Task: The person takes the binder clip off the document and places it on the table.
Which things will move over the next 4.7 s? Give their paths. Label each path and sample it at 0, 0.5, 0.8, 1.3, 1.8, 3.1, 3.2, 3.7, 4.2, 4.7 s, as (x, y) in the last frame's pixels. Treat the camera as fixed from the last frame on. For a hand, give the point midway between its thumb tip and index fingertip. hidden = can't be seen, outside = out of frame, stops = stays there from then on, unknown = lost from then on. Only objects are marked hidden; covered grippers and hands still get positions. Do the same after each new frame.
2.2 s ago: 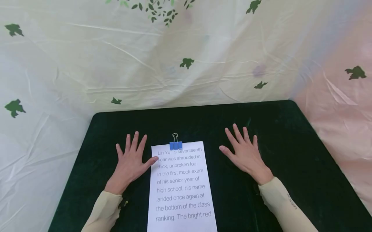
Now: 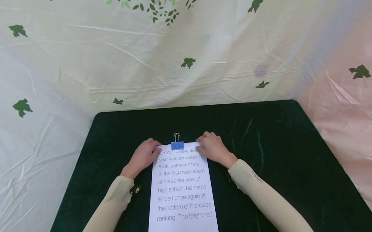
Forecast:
right hand: (197, 145) (198, 144) (198, 144) (199, 145) (200, 147) (176, 140) (175, 139) (174, 137) (175, 139) (175, 142)

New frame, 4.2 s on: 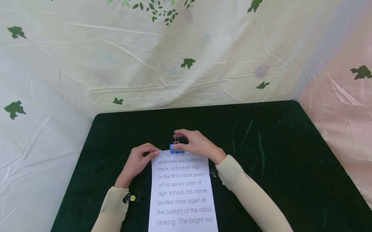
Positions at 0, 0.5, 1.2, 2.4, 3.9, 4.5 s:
blue binder clip: (177, 148) (177, 148) (177, 147) (177, 145) (213, 143) (220, 148)
right hand: (174, 140) (174, 142) (174, 145) (176, 146) (213, 137) (221, 140)

